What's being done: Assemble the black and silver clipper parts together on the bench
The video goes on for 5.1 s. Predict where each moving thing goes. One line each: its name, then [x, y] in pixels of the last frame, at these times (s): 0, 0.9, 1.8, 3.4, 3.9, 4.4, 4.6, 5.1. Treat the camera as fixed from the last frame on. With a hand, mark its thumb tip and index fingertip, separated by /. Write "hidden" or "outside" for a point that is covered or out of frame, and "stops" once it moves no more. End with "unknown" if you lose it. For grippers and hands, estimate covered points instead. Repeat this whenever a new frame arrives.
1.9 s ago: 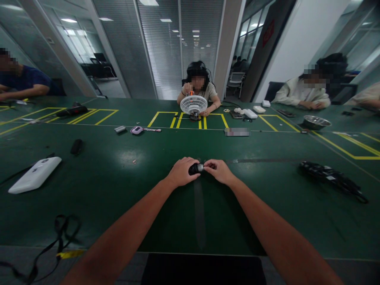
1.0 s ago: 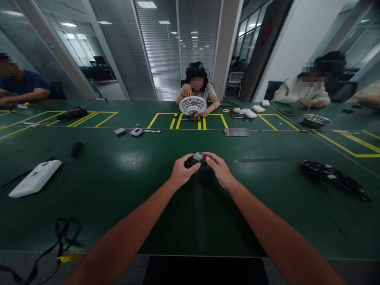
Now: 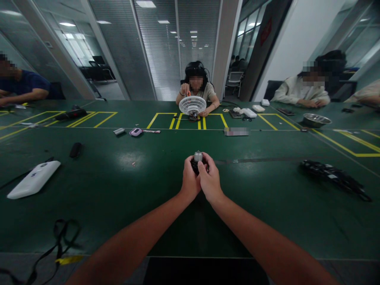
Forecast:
black and silver clipper with cord: [198, 163] [203, 165] [274, 154] hidden hidden [303, 167] stops
left hand: [205, 167]/[197, 158] [211, 174]/[203, 160] [195, 161]/[194, 158] stops
right hand: [200, 162]/[201, 153] [210, 157]/[210, 153] [268, 151]/[269, 147] [293, 156]/[301, 157] [292, 155]/[297, 158] [283, 152]/[287, 153] [253, 148]/[252, 139] [220, 167]/[218, 171]

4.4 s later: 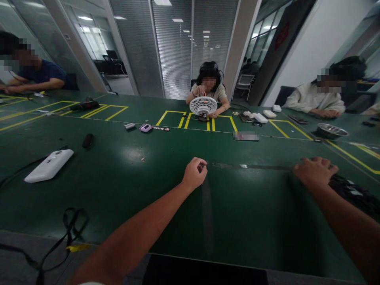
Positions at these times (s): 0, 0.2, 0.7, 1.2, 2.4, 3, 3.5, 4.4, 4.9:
black and silver clipper with cord: [330, 182] [330, 182] [330, 182] [330, 182] [330, 182] [330, 182] [330, 182] [315, 177] [315, 176]
right hand: [297, 162]/[302, 163] [267, 155]/[267, 146] [231, 171]/[228, 175] [227, 175]/[224, 180] [228, 175]/[226, 181] [227, 176]/[225, 181] [286, 171]/[291, 161] [312, 179]/[318, 171] [311, 179]/[317, 169]

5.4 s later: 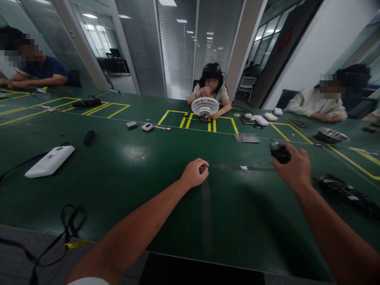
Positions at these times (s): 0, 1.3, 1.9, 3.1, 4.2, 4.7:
black and silver clipper with cord: [281, 154] [225, 168] [226, 170] stops
left hand: [207, 169]/[209, 168] [218, 174]/[216, 160] [219, 176]/[217, 159] [221, 177]/[219, 162] [218, 180]/[222, 161] [222, 181]/[220, 164]
right hand: [275, 157]/[281, 144] [224, 174]/[221, 163] [225, 172]/[221, 165] [230, 171]/[225, 167] [225, 170]/[221, 163] [226, 171]/[221, 163]

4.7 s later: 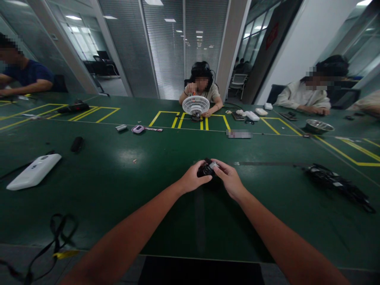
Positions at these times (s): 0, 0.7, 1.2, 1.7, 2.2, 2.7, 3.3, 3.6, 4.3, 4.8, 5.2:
small black clipper part: [294, 165] [294, 165] [294, 165] [294, 167] [293, 168] [260, 153] [213, 166] [212, 168] [211, 167] stops
left hand: [212, 178]/[210, 161] [213, 178]/[210, 161] [200, 175]/[205, 163] [200, 174]/[205, 164] [203, 174]/[206, 164] stops
right hand: [215, 167]/[211, 160] [213, 170]/[211, 158] [253, 161]/[254, 152] [292, 169]/[293, 163] [294, 171]/[293, 167] [259, 155]/[257, 150] [215, 171]/[213, 164] [213, 172]/[211, 166] stops

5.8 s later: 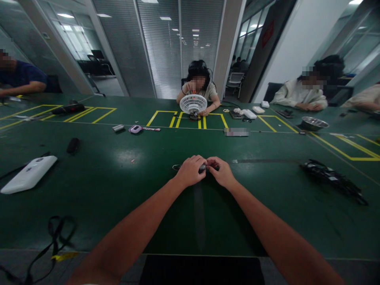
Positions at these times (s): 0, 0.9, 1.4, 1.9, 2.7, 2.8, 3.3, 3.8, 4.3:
black and silver clipper with cord: [201, 168] [182, 163] [107, 160] [72, 174] [68, 170] [69, 170] [81, 167] stops
small black clipper part: [207, 165] hidden hidden hidden hidden hidden hidden [101, 157] [101, 157]
left hand: [205, 171]/[207, 166] [183, 163]/[182, 161] [109, 158]/[103, 158] [98, 158]/[92, 162] [101, 160]/[95, 159] [102, 159]/[93, 159] [109, 150]/[95, 149] [196, 158]/[197, 156] [209, 168]/[209, 169]
right hand: [208, 167]/[206, 162] [215, 167]/[212, 163] [216, 167]/[211, 166] [217, 167]/[212, 165] [217, 167]/[212, 165] [217, 167]/[212, 165] [216, 167]/[211, 165] [219, 166]/[213, 163] [223, 164]/[216, 161]

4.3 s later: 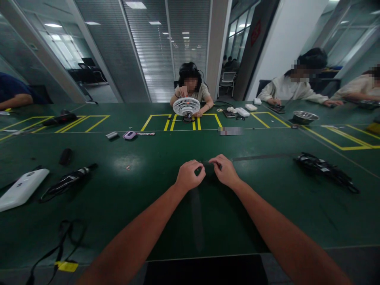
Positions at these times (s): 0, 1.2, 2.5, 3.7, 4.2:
black and silver clipper with cord: [318, 165] [306, 155] [193, 159] [200, 165] [202, 166]
left hand: [203, 169]/[204, 170] [205, 169]/[204, 171] [202, 159]/[199, 156] [206, 171]/[204, 160] [207, 173]/[206, 160]
right hand: [217, 163]/[210, 161] [298, 157]/[307, 151] [198, 170]/[200, 149] [211, 157]/[206, 156] [211, 156]/[209, 161]

